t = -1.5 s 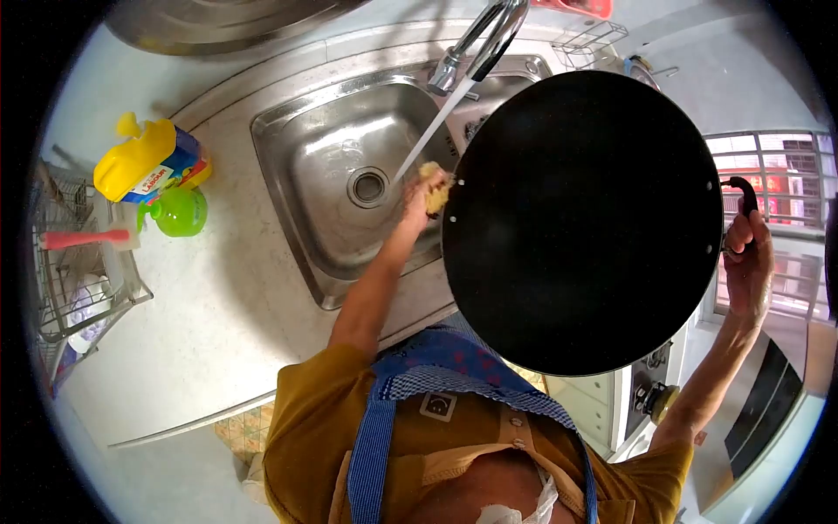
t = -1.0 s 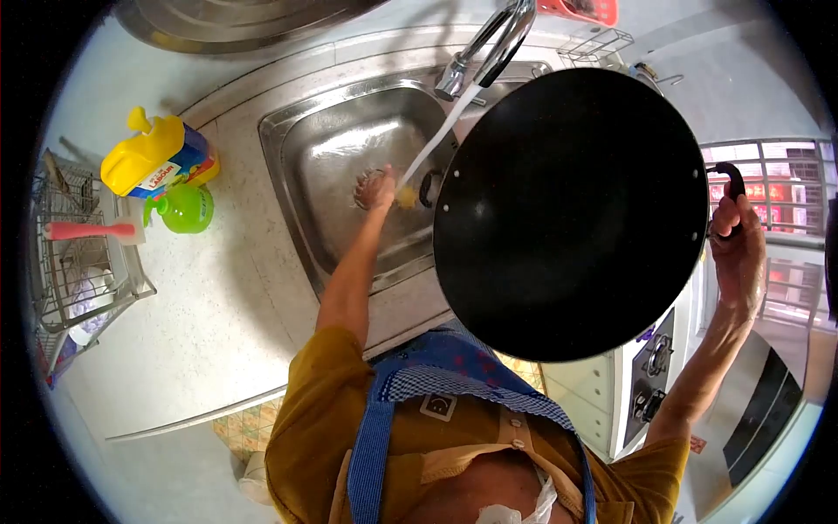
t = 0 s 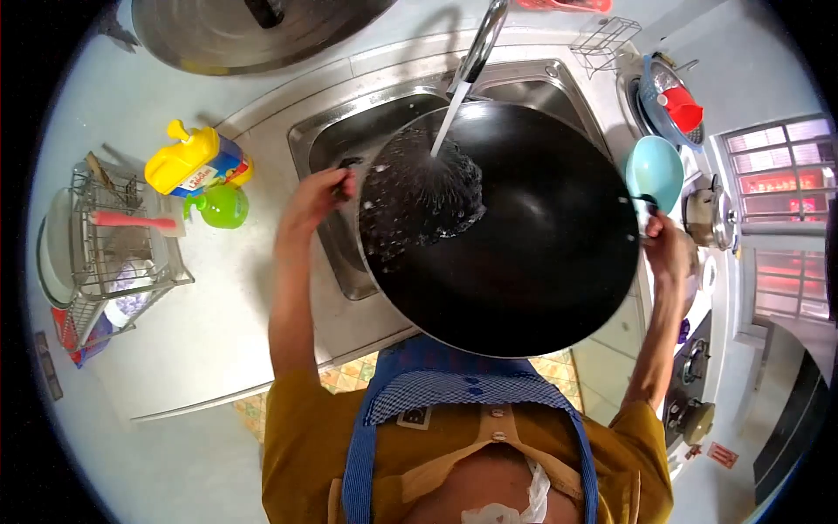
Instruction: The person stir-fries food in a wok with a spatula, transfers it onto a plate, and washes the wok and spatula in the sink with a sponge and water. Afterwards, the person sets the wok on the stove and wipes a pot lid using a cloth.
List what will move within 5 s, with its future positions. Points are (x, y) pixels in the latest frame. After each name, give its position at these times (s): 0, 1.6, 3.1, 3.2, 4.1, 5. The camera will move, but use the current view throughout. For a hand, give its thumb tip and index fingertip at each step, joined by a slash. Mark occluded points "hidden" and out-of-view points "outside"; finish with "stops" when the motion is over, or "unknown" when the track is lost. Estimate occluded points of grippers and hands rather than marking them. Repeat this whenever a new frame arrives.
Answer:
black wok: (499, 229) (292, 245) (670, 363) (658, 382) (709, 365) (709, 368)
left hand: (339, 172)/(352, 173) (276, 437)/(219, 301) (738, 361)/(736, 349) (709, 354)/(708, 349) (733, 318)/(733, 320) (682, 346)/(691, 341)
right hand: (657, 211)/(653, 216) (387, 252)/(377, 242) (654, 404)/(652, 405) (652, 429)/(651, 426) (702, 421)/(702, 421) (669, 419)/(669, 416)

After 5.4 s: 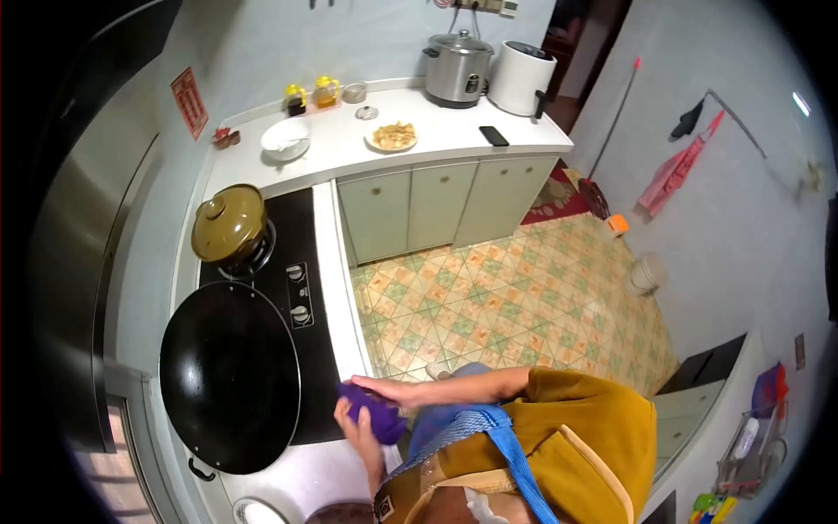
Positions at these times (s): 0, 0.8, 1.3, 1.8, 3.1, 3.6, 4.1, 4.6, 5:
purple cloth: (373, 413) (453, 326) (455, 260) (437, 214) (205, 190) (218, 210) (218, 213) (228, 232) (225, 228)
left hand: (362, 410)/(351, 401) (438, 303)/(444, 295) (436, 259)/(441, 247) (418, 260)/(387, 245) (223, 181)/(218, 190) (234, 200)/(231, 213) (231, 201)/(232, 207) (254, 234)/(254, 239) (256, 234)/(257, 236)
right hand: (354, 377)/(343, 388) (457, 262)/(432, 304) (468, 217)/(457, 219) (436, 195)/(424, 191) (186, 154)/(179, 161) (197, 197)/(183, 209) (187, 186)/(185, 193) (196, 200)/(191, 207) (189, 192)/(185, 195)

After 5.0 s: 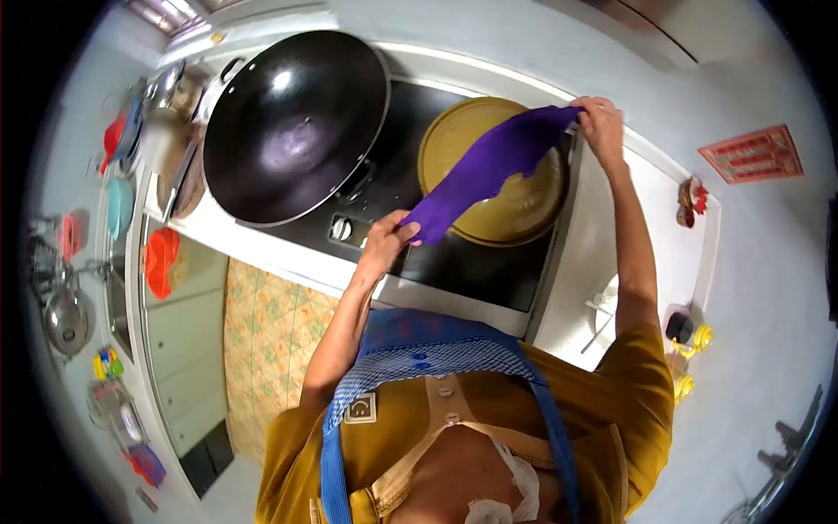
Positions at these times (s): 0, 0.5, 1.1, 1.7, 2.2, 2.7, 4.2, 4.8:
purple cloth: (490, 164) (490, 164) (487, 167) (490, 165) (489, 164) (489, 182) outside outside
olive-brown lidded clay pot: (494, 172) (494, 172) (494, 172) (494, 172) (495, 172) (494, 189) outside outside
left hand: (416, 223)/(421, 221) (417, 219)/(406, 218) (415, 219)/(417, 216) (426, 217)/(429, 207) (432, 214)/(429, 211) (417, 220)/(419, 212) outside outside
right hand: (584, 110)/(577, 100) (558, 120)/(555, 119) (552, 116)/(552, 123) (553, 118)/(550, 121) (552, 117)/(553, 128) (567, 142)/(568, 145) outside outside

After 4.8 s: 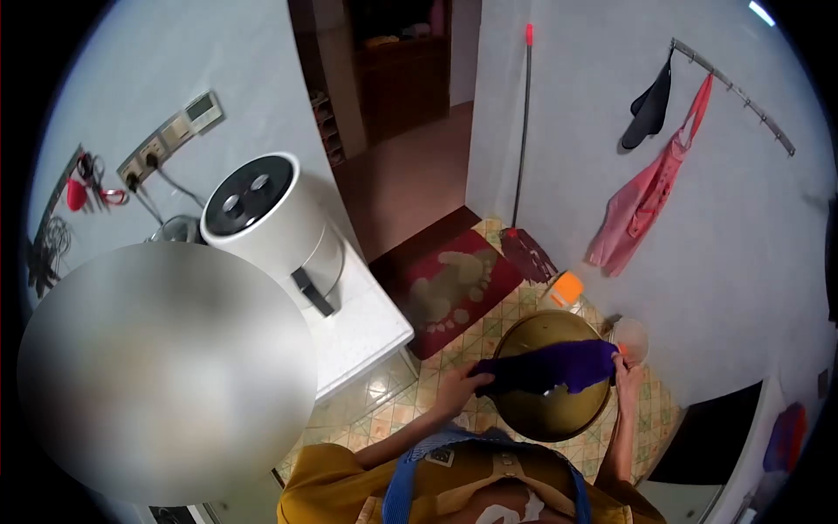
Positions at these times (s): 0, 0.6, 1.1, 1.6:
purple cloth: (547, 367) (513, 179) (422, 113) (392, 84)
olive-brown lidded clay pot: (551, 376) (520, 184) (426, 116) (396, 86)
left hand: (490, 372)/(493, 366) (480, 189)/(480, 188) (396, 118)/(395, 119) (367, 92)/(368, 95)
right hand: (618, 354)/(617, 363) (555, 162)/(559, 167) (454, 103)/(457, 108) (415, 75)/(417, 76)

